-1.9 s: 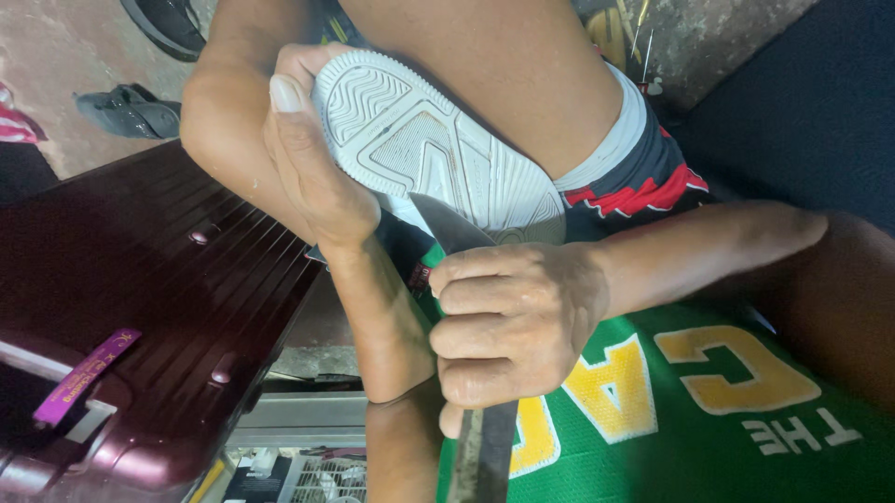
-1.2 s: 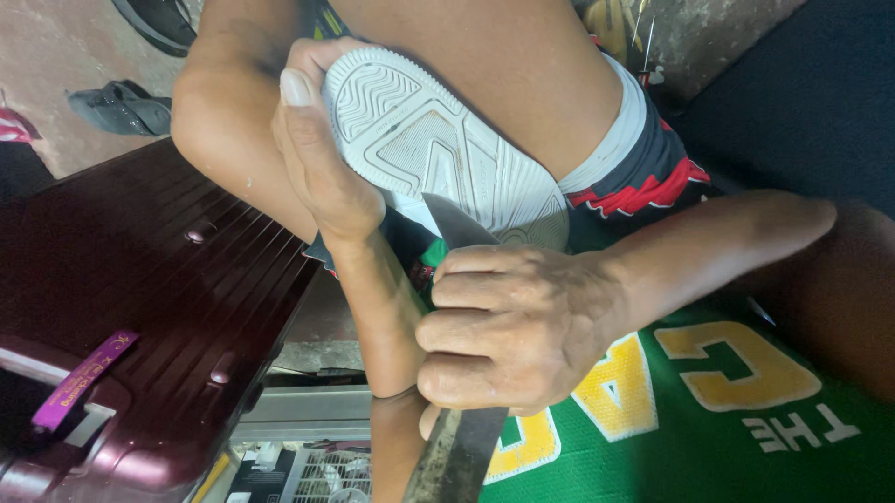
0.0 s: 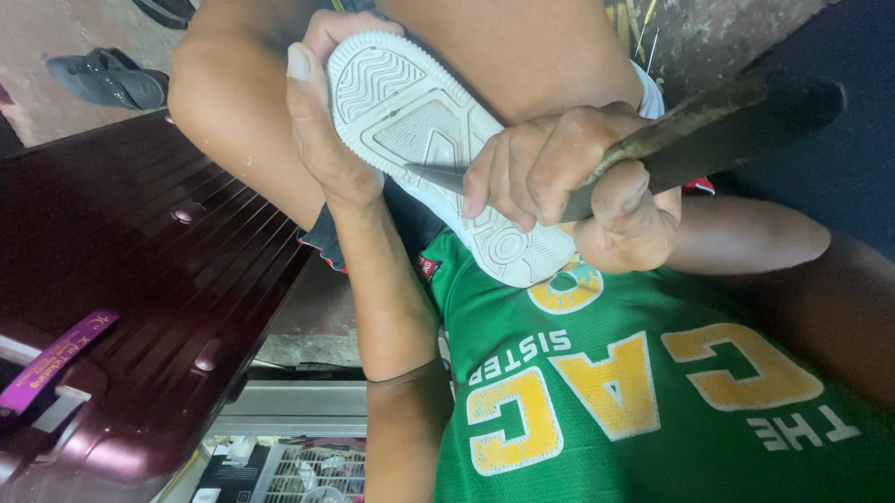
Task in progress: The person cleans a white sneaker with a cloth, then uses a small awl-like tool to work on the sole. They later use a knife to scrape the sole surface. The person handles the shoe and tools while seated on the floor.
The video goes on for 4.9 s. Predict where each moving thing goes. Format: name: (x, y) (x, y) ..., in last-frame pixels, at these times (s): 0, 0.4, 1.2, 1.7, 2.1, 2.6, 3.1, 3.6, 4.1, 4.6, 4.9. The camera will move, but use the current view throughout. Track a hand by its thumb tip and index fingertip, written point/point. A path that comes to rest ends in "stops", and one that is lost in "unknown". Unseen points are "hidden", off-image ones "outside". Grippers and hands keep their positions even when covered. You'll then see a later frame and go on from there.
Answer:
long metal knife: (615, 161) (604, 175) (620, 204) (603, 241) (576, 248) (599, 213) (593, 241) (593, 198) (567, 128) (607, 215) (581, 338)
left hand: (278, 58)/(380, 52) (278, 60)/(379, 54) (294, 55)/(387, 53) (290, 57)/(379, 54) (296, 59)/(384, 56) (304, 65)/(392, 64) (294, 57)/(385, 58) (302, 61)/(389, 65) (305, 60)/(392, 67) (296, 59)/(389, 60) (295, 63)/(388, 60)
right hand: (620, 208)/(556, 217) (604, 233)/(542, 233) (631, 228)/(567, 248) (628, 286)/(544, 257) (617, 290)/(526, 253) (603, 250)/(551, 261) (626, 291)/(552, 265) (612, 254)/(537, 252) (557, 148)/(539, 196) (625, 263)/(556, 249) (565, 419)/(536, 329)

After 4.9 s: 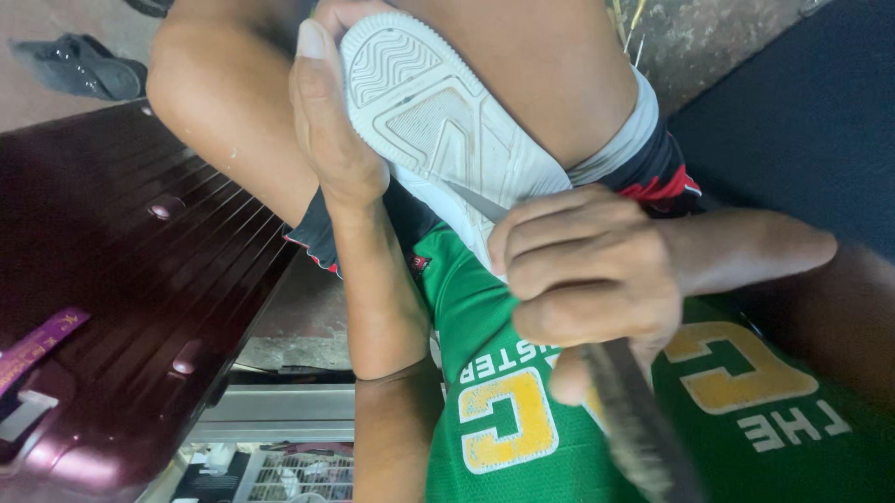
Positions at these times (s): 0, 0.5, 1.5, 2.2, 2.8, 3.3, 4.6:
white sneaker: (452, 145) (465, 134) (471, 140) (480, 138) (447, 140) (442, 158) (438, 150)
long metal knife: (587, 333) (523, 346) (485, 335) (478, 338) (580, 306) (609, 178) (515, 129)
left hand: (292, 44)/(388, 46) (304, 44)/(400, 42) (410, 159)/(390, 77) (424, 181)/(346, 50) (322, 61)/(372, 24) (279, 67)/(369, 56) (280, 59)/(368, 50)
right hand: (574, 415)/(540, 324) (482, 424)/(504, 348) (449, 382)/(465, 343) (445, 390)/(464, 343) (527, 346)/(515, 281) (616, 206)/(553, 229) (534, 201)/(509, 214)

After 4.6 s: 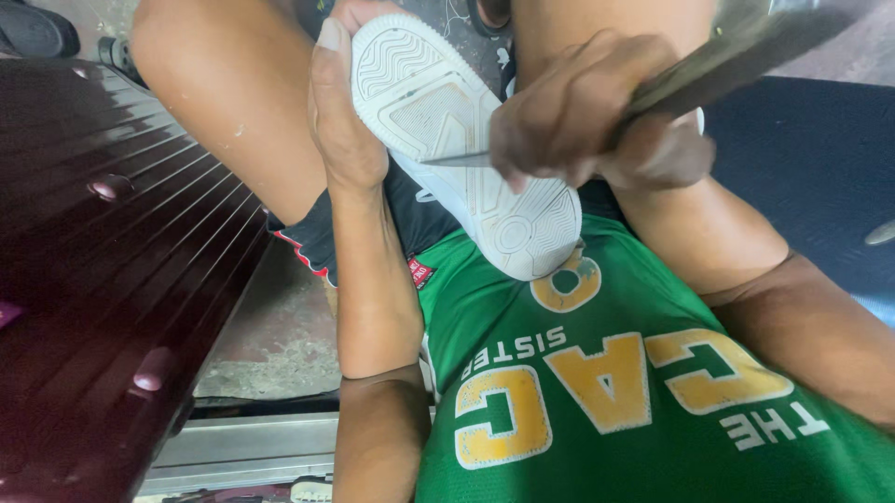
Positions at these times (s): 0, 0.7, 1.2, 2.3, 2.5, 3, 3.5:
white sneaker: (459, 147) (347, 110) (347, 80) (334, 73) (338, 70) (385, 68) (403, 125)
long metal knife: (629, 105) (483, 80) (485, 77) (513, 81) (518, 66) (506, 30) outside
left hand: (318, 34)/(400, 43) (177, 27)/outside outside outside outside outside (122, 153)/(223, 62)
right hand: (677, 158)/(582, 192) (447, 122)/(448, 93) (459, 129)/(443, 99) (457, 147)/(462, 81) (464, 136)/(468, 79) (491, 65)/(466, 68) (510, 103)/(491, 27)

